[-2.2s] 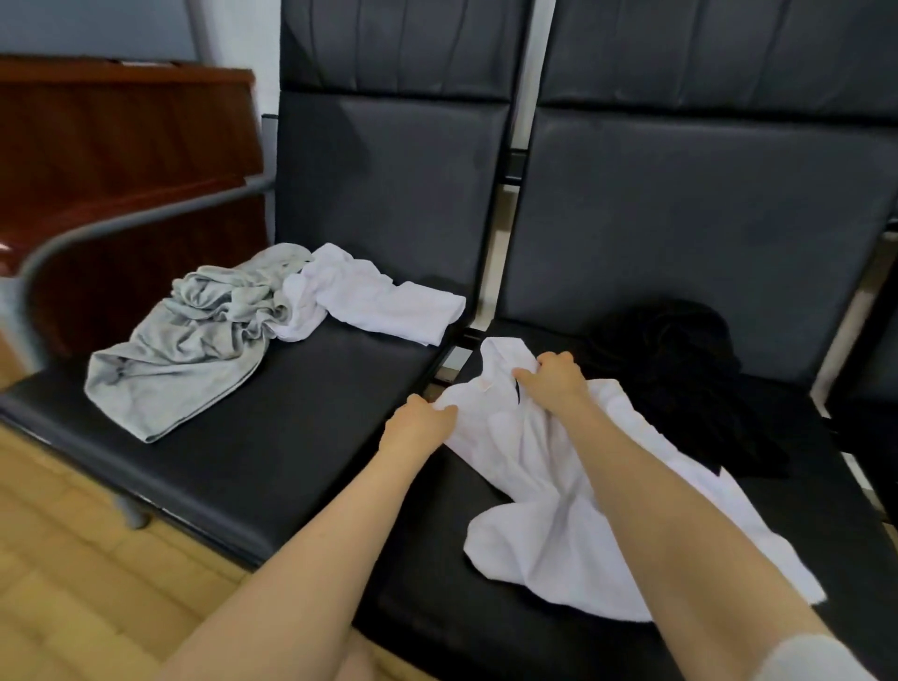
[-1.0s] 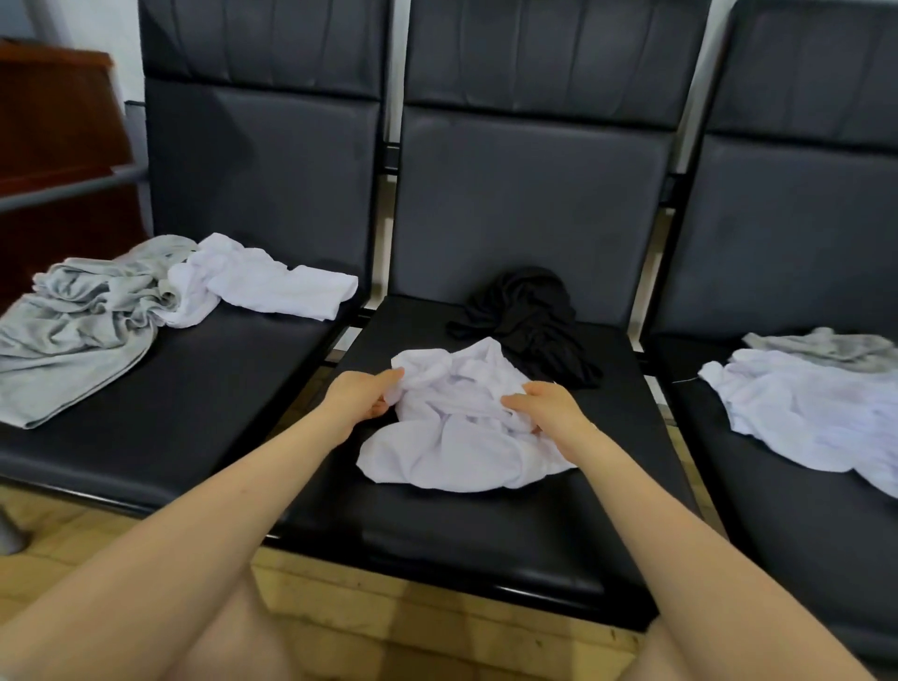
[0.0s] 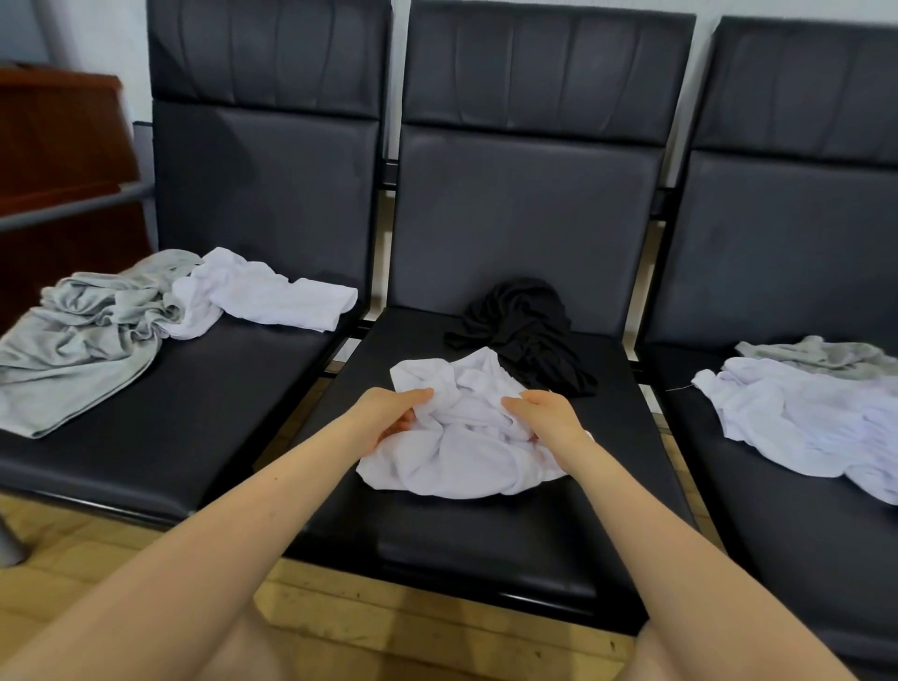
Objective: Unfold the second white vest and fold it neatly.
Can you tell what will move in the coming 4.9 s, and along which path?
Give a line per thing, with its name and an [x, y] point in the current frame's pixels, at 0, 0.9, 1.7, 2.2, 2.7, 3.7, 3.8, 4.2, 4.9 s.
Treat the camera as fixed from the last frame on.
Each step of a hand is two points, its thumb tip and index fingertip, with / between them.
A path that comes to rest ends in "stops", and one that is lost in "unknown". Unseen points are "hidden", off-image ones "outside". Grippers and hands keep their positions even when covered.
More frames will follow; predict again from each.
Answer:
white vest: [460, 430] [486, 259] [528, 329] [502, 435] [493, 430] [489, 469] [488, 469] [481, 455] [470, 473]
left hand: [431, 393]/[419, 415] outside outside [434, 249]/[430, 251] [446, 276]/[439, 279] [397, 420]/[355, 411] [405, 431]/[381, 441] [364, 366]/[359, 374] [391, 465]/[352, 477]
right hand: [506, 404]/[539, 412] outside outside [595, 268]/[595, 267] [556, 289]/[559, 293] [557, 439]/[562, 440] [571, 429]/[570, 438] [638, 409]/[650, 437] [607, 501]/[610, 507]

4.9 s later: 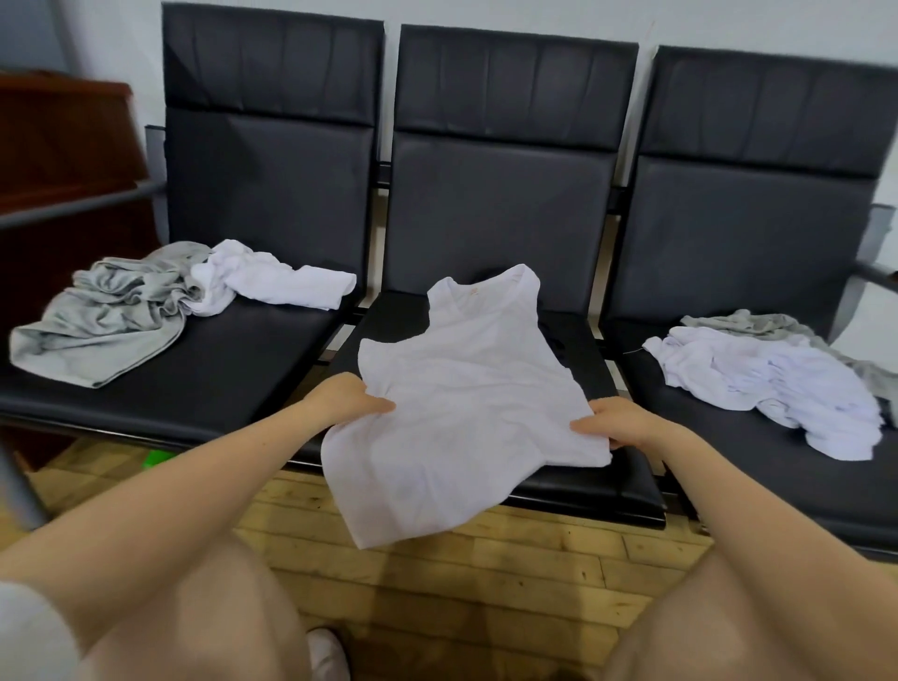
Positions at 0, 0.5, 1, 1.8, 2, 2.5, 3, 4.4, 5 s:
white vest: [460, 407] [474, 417] [495, 405] [481, 432] [478, 436] [480, 429] [487, 429] [483, 396] [479, 378]
left hand: [396, 404]/[365, 412] [409, 429]/[414, 419] [349, 334]/[347, 325] [385, 355]/[375, 350] [395, 344]/[387, 325] [416, 346]/[403, 334] [415, 341]/[406, 335] [435, 292]/[435, 299] [429, 250]/[430, 254]
right hand: [568, 425]/[571, 431] [569, 468]/[578, 465] [608, 357]/[601, 367] [557, 364]/[570, 380] [540, 347]/[546, 359] [499, 346]/[499, 349] [567, 351]/[572, 357] [518, 278]/[520, 283] [536, 242]/[530, 244]

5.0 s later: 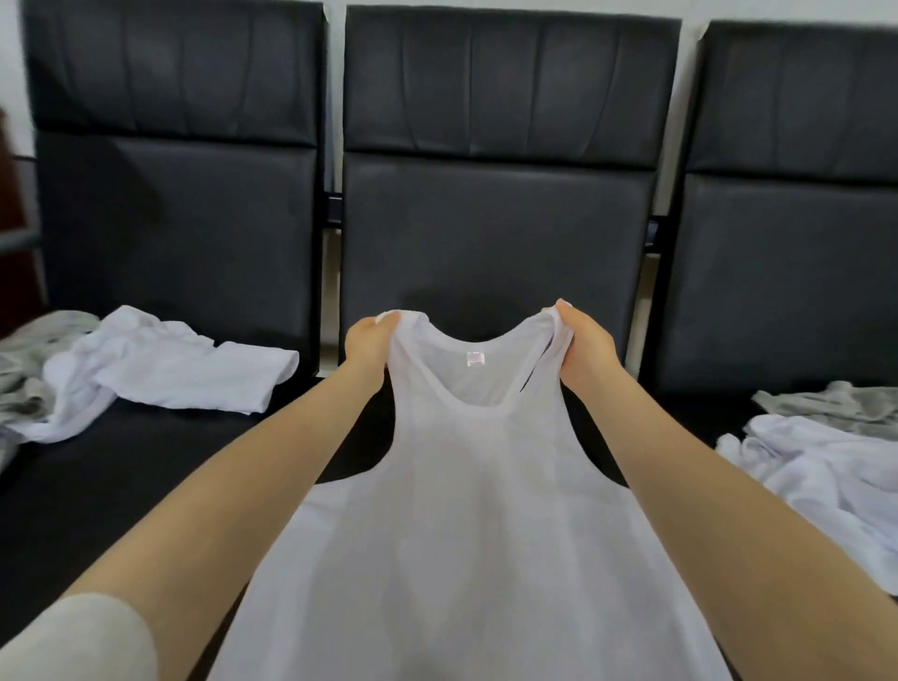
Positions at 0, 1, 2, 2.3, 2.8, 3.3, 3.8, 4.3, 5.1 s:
white vest: [474, 534] outside outside outside outside [485, 548] [483, 625] [483, 625] [481, 564]
left hand: [395, 321]/[395, 328] [425, 499]/[417, 505] [415, 494]/[388, 450] [408, 500]/[395, 485] [397, 425]/[363, 438] [425, 376]/[406, 370] [440, 454]/[441, 452] outside [442, 576]/[425, 601]
right hand: [552, 307]/[542, 309] [579, 505]/[564, 513] [553, 487]/[561, 498] [511, 509]/[544, 500] [544, 449]/[550, 461] [533, 387]/[559, 375] [549, 452]/[556, 436] [575, 661]/[575, 680] [570, 588]/[592, 634]

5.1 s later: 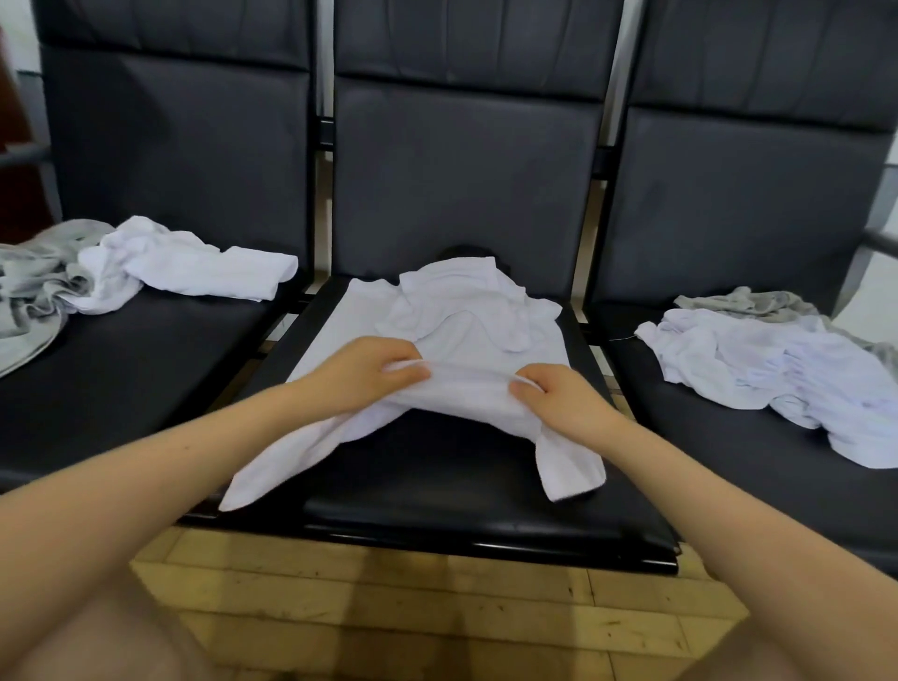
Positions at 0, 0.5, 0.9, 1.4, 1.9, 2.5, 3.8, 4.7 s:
white vest: [452, 362] [463, 355] [466, 367] [467, 365] [461, 336] [461, 342] [462, 342] [446, 336]
left hand: [425, 368]/[413, 383] [350, 324]/[356, 330] [363, 344]/[363, 370] [322, 319]/[331, 327] [358, 255]/[358, 262] [351, 276]/[343, 270] [383, 381]/[377, 383] [403, 341]/[400, 355]
right hand: [513, 382]/[526, 404] [587, 334]/[581, 358] [580, 379]/[584, 405] [614, 350]/[599, 356] [585, 282]/[575, 292] [573, 301]/[580, 300] [600, 384]/[612, 398] [565, 334]/[568, 337]

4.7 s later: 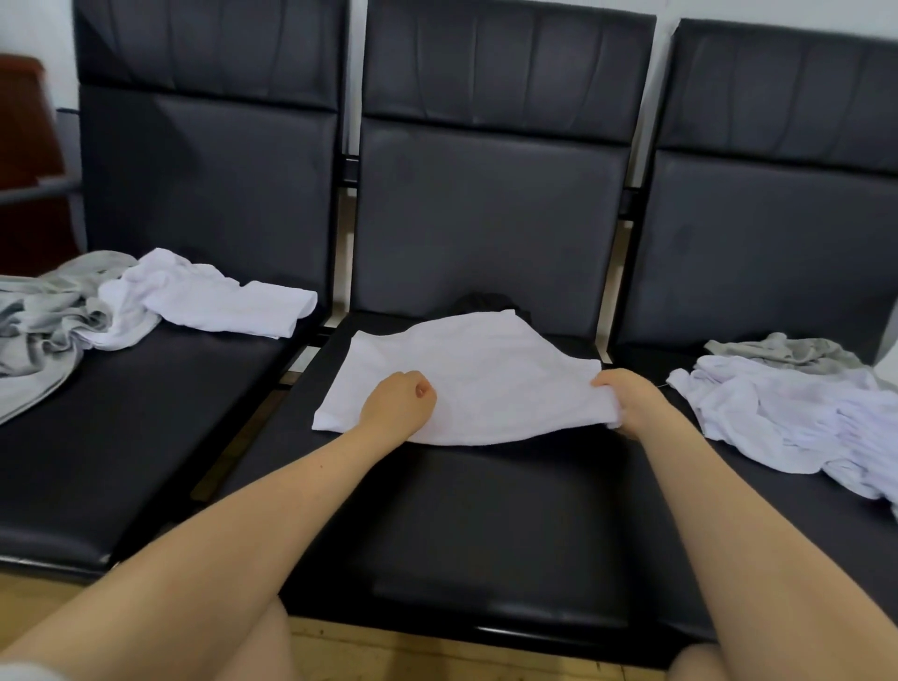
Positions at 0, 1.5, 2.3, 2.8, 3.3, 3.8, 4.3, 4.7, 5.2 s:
white vest: [466, 382] [453, 386] [452, 392] [422, 397] [387, 399] [361, 396] [367, 407] [417, 397] [379, 375]
left hand: [422, 387]/[417, 401] [442, 326]/[439, 338] [418, 371]/[420, 364] [377, 375]/[380, 378] [353, 381]/[357, 389] [320, 365]/[331, 370] [335, 360]/[335, 387] [370, 360]/[378, 397] [333, 314]/[350, 319]
right hand: [592, 384]/[594, 385] [502, 373]/[505, 393] [497, 369]/[491, 373] [467, 343]/[454, 347] [429, 365]/[427, 380] [377, 374]/[401, 392] [376, 384]/[391, 393] [435, 361]/[430, 358] [391, 378]/[393, 384]

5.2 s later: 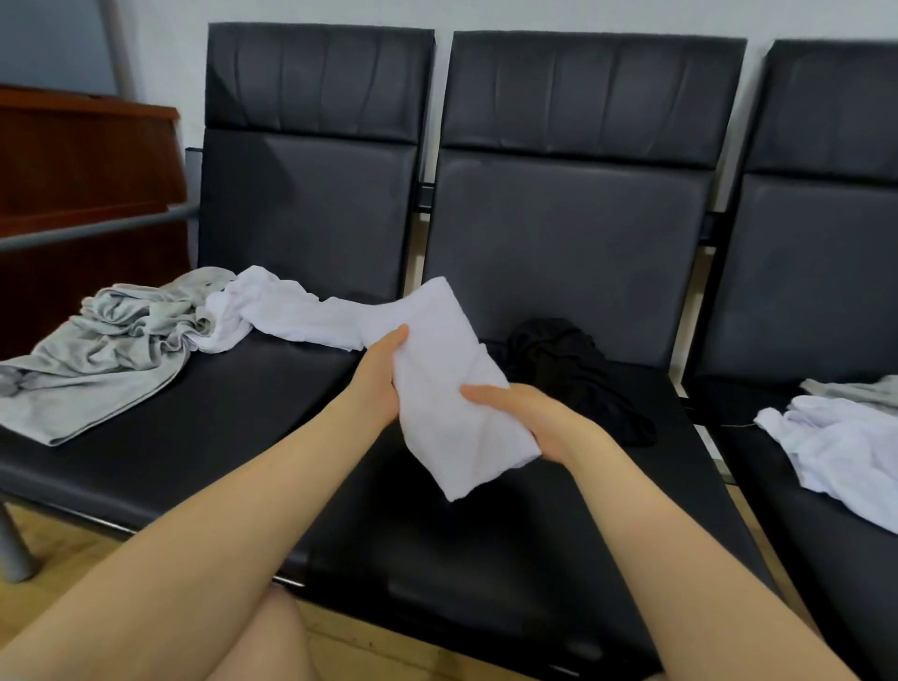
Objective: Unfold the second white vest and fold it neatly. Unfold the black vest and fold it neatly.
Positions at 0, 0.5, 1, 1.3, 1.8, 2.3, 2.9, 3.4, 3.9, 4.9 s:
white vest: [449, 390] [409, 359] [314, 304] stops
black vest: [575, 374] [575, 374] [575, 374] [575, 374] [575, 374] [575, 374] [557, 379] [523, 392] [526, 441] [545, 452]
left hand: [407, 329]/[423, 334] [350, 326]/[341, 322] [277, 297]/[260, 285] [281, 303]/[268, 299] [411, 323]/[408, 337] [542, 385]/[523, 383] [504, 303]/[517, 311] [411, 289]/[412, 297] [531, 407]/[514, 402] [515, 443]/[500, 454]
right hand: [461, 393]/[461, 400] [463, 375]/[466, 370] [353, 305]/[370, 294] [372, 315]/[385, 311] [520, 342]/[511, 346] [600, 410]/[623, 404] [655, 364]/[646, 369] [642, 345]/[619, 339] [615, 416]/[598, 418] [705, 435]/[690, 421]

